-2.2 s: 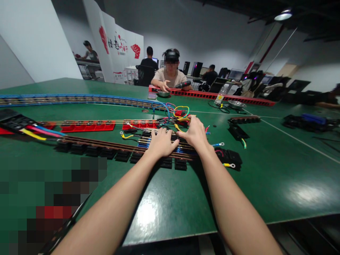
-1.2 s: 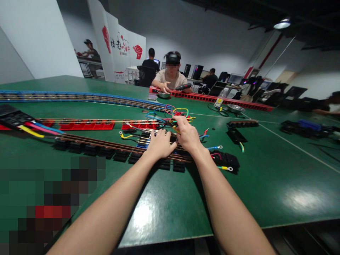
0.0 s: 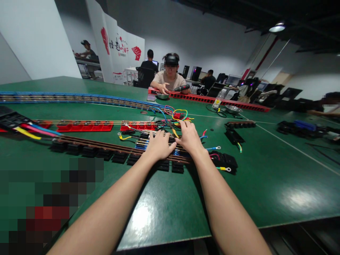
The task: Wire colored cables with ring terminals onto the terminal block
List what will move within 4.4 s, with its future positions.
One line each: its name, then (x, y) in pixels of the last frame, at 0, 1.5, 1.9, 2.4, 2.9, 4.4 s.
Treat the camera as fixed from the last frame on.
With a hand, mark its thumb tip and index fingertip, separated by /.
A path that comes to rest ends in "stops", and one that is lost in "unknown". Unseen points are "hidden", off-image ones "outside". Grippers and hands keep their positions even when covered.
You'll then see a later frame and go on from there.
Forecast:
yellow-handled pliers: (176, 129) (177, 127) (178, 128) (182, 129) (197, 128) (192, 131)
right hand: (177, 137)/(178, 123) (177, 127)/(179, 128) (177, 129)/(176, 135) (182, 127)/(180, 135) (202, 123)/(198, 129) (190, 124)/(190, 128)

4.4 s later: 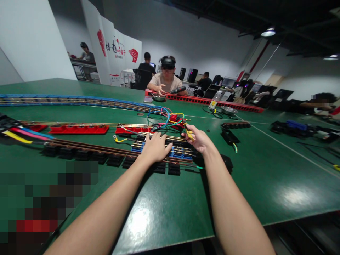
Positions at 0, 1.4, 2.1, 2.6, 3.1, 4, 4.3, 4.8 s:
yellow-handled pliers: (188, 132) (174, 132) (174, 132) (174, 130) (180, 128) (186, 131) (184, 130) (179, 136)
looped bundle of colored wires: (167, 118) (159, 115) (158, 114) (162, 114) (169, 112) (174, 118) (172, 119) (167, 118)
right hand: (186, 125)/(186, 129) (178, 142)/(173, 127) (178, 143)/(173, 127) (177, 142)/(175, 126) (179, 136)/(182, 130) (182, 133)/(186, 139) (178, 142)/(189, 131) (176, 142)/(179, 134)

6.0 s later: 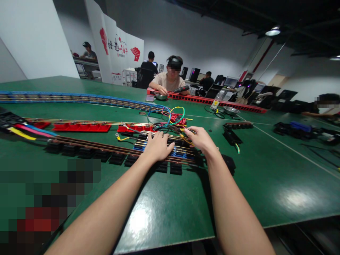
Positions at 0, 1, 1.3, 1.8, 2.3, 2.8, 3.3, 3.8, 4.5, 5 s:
yellow-handled pliers: (184, 133) (197, 133) (197, 134) (193, 134) (188, 134) (189, 130) (188, 129) stops
right hand: (183, 130)/(182, 132) (199, 129)/(197, 132) (198, 131)/(197, 133) (195, 129)/(194, 132) (194, 126)/(191, 129) (195, 127)/(193, 128) (189, 126)/(189, 128) (179, 134)/(182, 126) (187, 144)/(181, 128) (190, 142)/(182, 128)

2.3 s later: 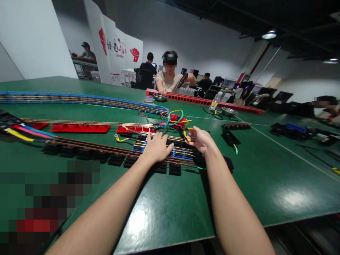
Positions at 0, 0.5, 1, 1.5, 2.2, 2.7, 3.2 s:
right hand: (193, 127)/(190, 130) (195, 128)/(192, 129) (188, 127)/(189, 129) (179, 135)/(181, 127) (186, 145)/(180, 129) (190, 143)/(181, 129) (181, 142)/(181, 128)

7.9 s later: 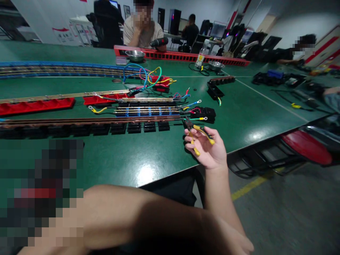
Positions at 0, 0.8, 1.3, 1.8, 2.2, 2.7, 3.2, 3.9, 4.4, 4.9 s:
yellow-handled pliers: (197, 135) (198, 126) (193, 124) (192, 124) (189, 122) (187, 123) (185, 122) (188, 123) (196, 120) (197, 120)
right hand: (204, 128)/(197, 130) (207, 118)/(195, 124) (189, 120)/(187, 122) (188, 122)/(187, 125) (181, 127)/(187, 125) (176, 132)/(187, 118) (175, 136)/(181, 118) (179, 129)/(187, 115) (209, 118)/(197, 110) (194, 121)/(195, 113)

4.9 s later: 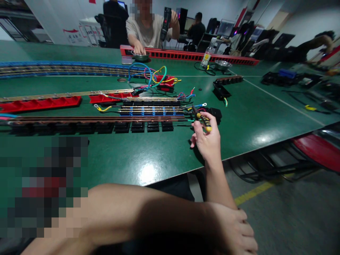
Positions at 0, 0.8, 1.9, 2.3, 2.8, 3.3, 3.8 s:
yellow-handled pliers: (202, 121) (212, 125) (199, 126) (195, 124) (190, 124) stops
black power module: (214, 114) (214, 114) (214, 114) (212, 109) (216, 104) (216, 104) (213, 109)
left hand: outside/(241, 245) outside/(240, 253) outside/(239, 248) outside/(239, 247) outside/(240, 248) outside outside
right hand: (199, 122)/(200, 114) (217, 122)/(210, 118) (203, 123)/(197, 115) (191, 129)/(189, 119) (182, 136)/(181, 124) (182, 136)/(181, 126) (182, 132)/(183, 124)

